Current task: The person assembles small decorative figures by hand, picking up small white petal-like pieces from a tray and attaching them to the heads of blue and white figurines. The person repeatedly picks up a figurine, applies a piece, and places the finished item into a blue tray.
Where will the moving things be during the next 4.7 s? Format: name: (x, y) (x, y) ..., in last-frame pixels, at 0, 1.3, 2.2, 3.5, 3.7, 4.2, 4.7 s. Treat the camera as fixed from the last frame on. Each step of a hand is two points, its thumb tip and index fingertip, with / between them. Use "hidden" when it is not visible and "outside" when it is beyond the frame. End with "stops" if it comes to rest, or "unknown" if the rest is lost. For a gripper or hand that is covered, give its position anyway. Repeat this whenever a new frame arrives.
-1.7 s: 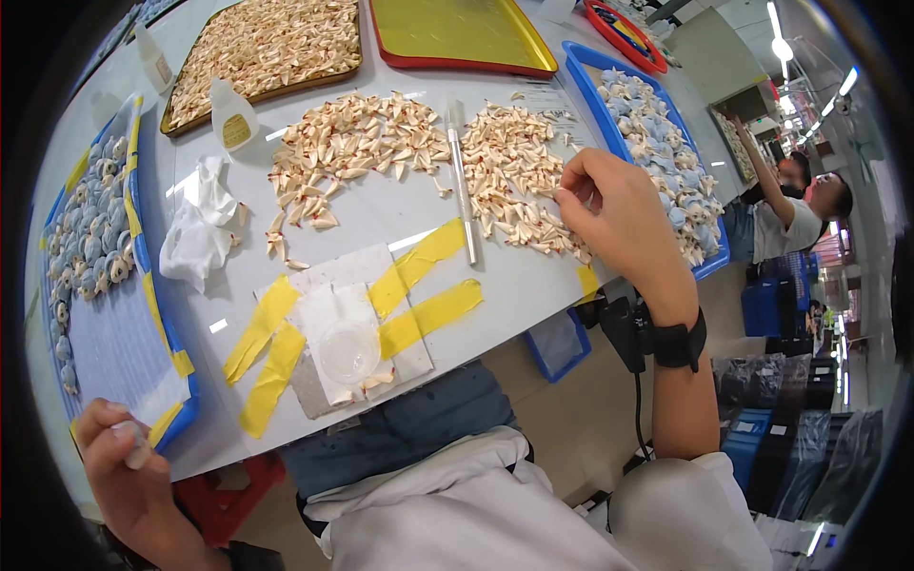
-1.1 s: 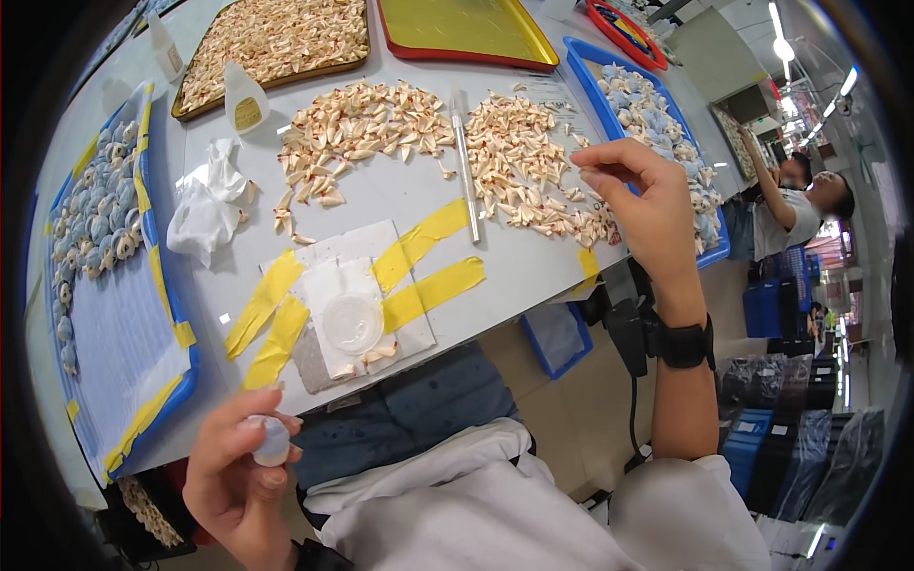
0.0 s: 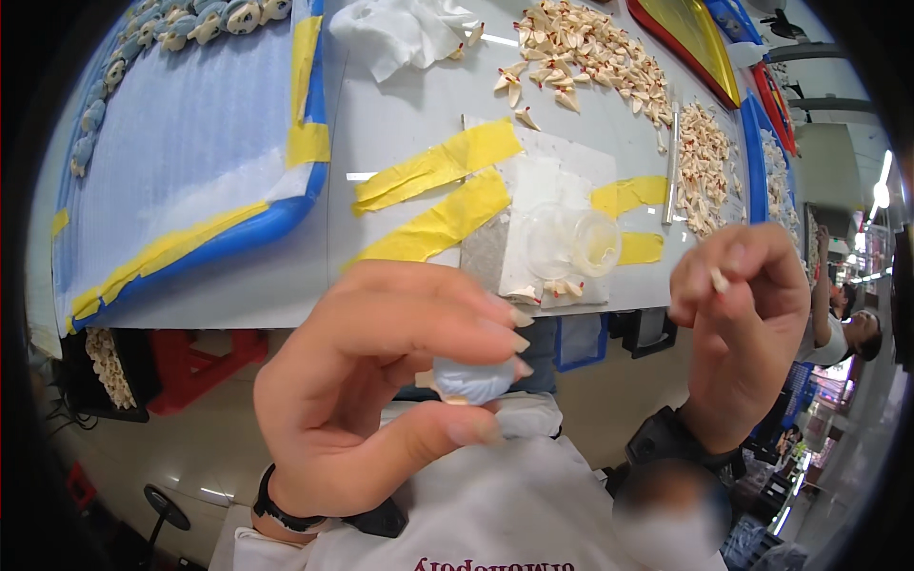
blue-haired figurine head: (471, 377) (496, 358) (538, 395) (472, 376) (502, 387) (509, 364) (520, 359)
small white pointed ear piece: (720, 281) (629, 249) (566, 402) (439, 366) (468, 368) hidden hidden
small white pointed ear piece: hidden hidden hidden (747, 189) (739, 218) (692, 238) (614, 245)
left hand: (498, 448)/(476, 334) (509, 435)/(500, 316) (535, 432)/(517, 373) (538, 465)/(472, 313) (555, 477)/(494, 321) (543, 455)/(503, 357) (558, 460)/(512, 308)
right hand: (732, 280)/(729, 253) (644, 241)/(664, 217) (544, 404)/(601, 384) (753, 192)/(746, 175) (748, 221)/(745, 210) (691, 243)/(714, 224) (640, 262)/(654, 248)

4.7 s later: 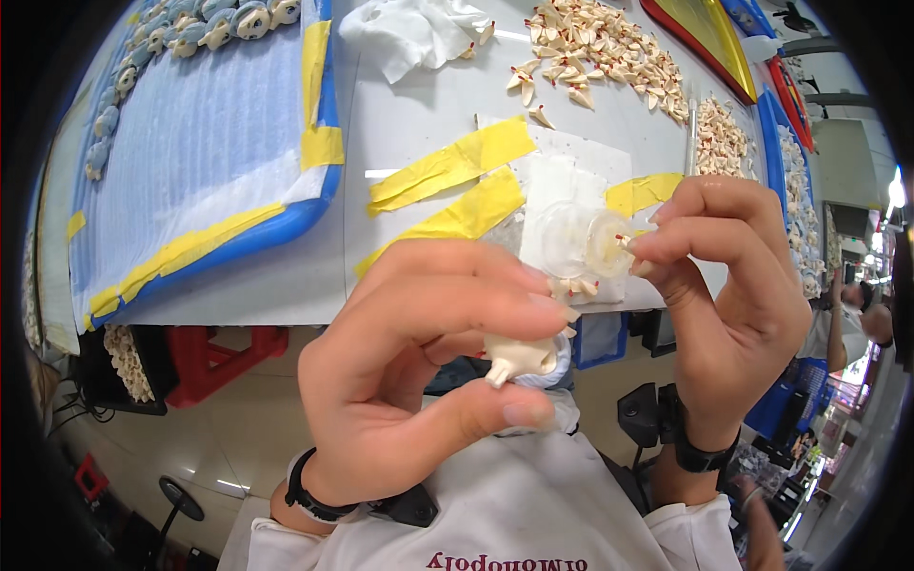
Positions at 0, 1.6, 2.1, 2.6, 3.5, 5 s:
blue-haired figurine head: (528, 355) (792, 307) hidden hidden hidden hidden
blue-haired figurine head: hidden hidden hidden (165, 93) (525, 535) hidden
right hand: (653, 259)/(667, 244) (789, 319)/(795, 291) (754, 245)/(753, 233) (788, 251)/(780, 237) (729, 304)/(747, 283) (713, 338)/(722, 323)

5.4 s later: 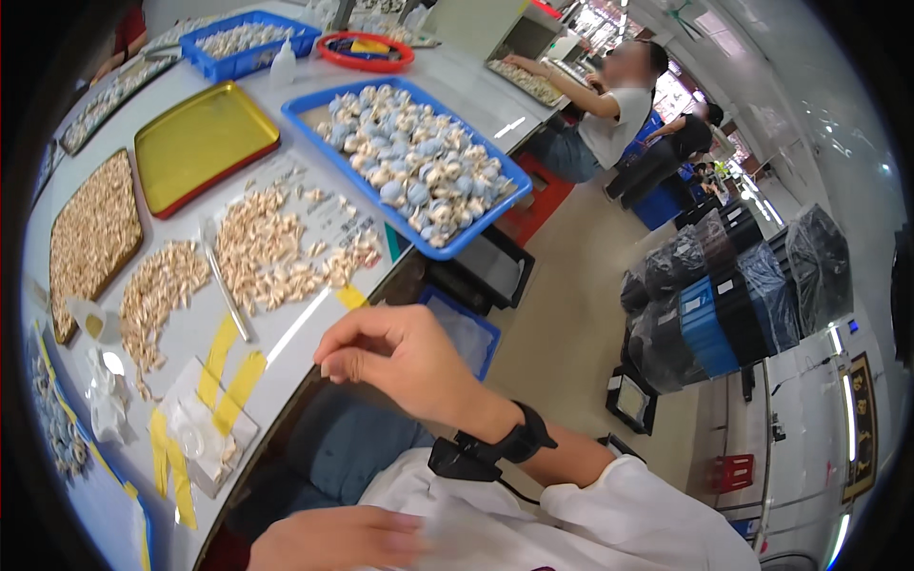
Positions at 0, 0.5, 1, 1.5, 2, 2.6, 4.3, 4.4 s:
blue-haired figurine head: hidden (240, 528) (252, 516) (232, 537) (219, 525) (223, 513) (233, 537) (234, 538)
small white pointed ear piece: hidden hidden (340, 359) (257, 349) (210, 426) (256, 515) (244, 538) (246, 539)
left hand: outside (253, 545)/(222, 515) (255, 532)/(230, 495) (255, 562)/(220, 525) (240, 551)/(206, 507) (254, 547)/(213, 491) (270, 557)/(215, 523) (270, 557)/(216, 524)
right hand: (332, 368)/(325, 359) (328, 376)/(316, 362) (351, 359)/(348, 348) (263, 348)/(253, 332) (219, 407)/(200, 404) (266, 531)/(250, 495) (205, 270)/(202, 264) (203, 266)/(200, 260)

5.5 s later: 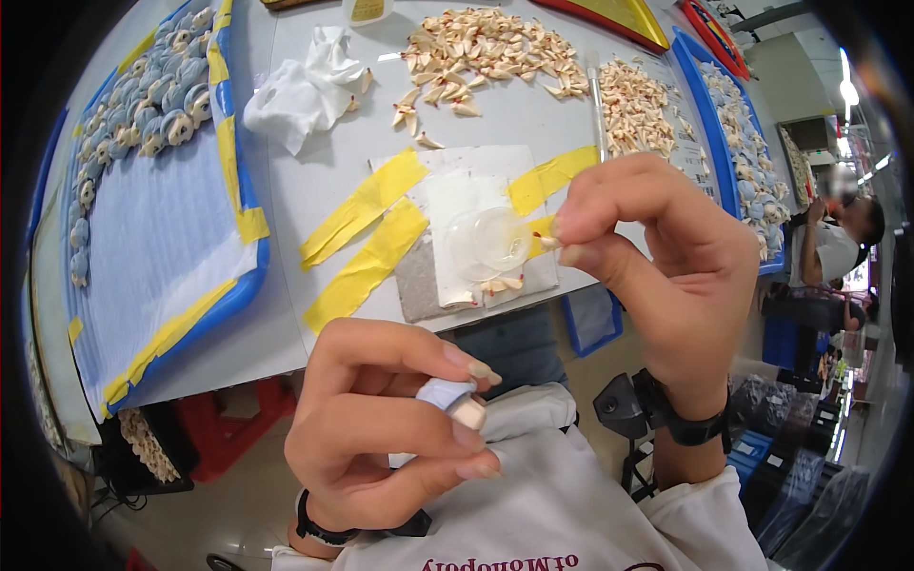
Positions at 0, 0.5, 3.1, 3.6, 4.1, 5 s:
small white pointed ear piece: (548, 241) (516, 234) hidden hidden hidden hidden
left hand: (494, 459)/(483, 438) (493, 481)/(432, 358) unknown
right hand: (578, 248)/(582, 225) (572, 243)/(567, 228) (763, 226)/(763, 204) (766, 227)/(765, 211) (769, 226)/(770, 209) (713, 174)/(709, 169)

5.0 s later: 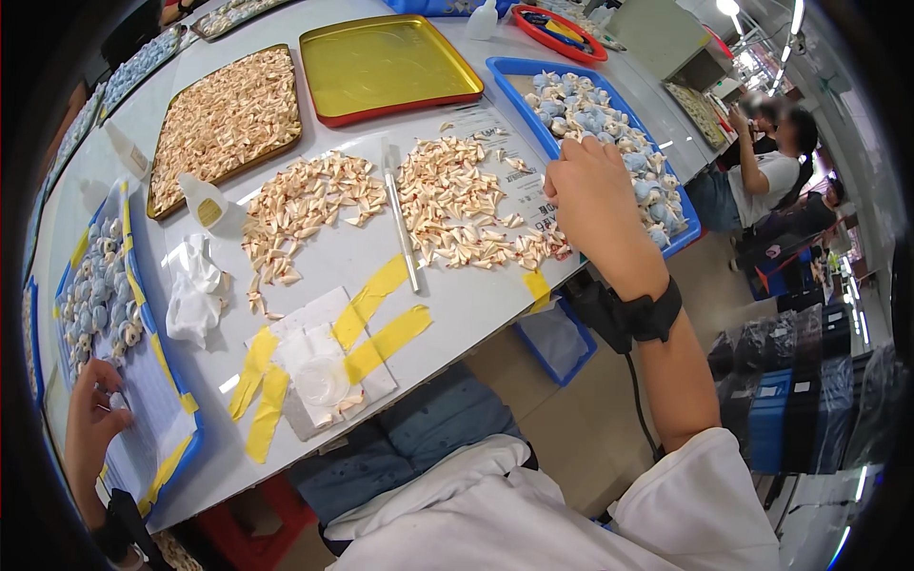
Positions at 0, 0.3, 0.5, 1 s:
blue-haired figurine head: (119, 404) (91, 410) (149, 498) (319, 512)
left hand: (122, 427)/(112, 392) (99, 423)/(93, 406) (146, 520)/(142, 501) (346, 534)/(313, 519)

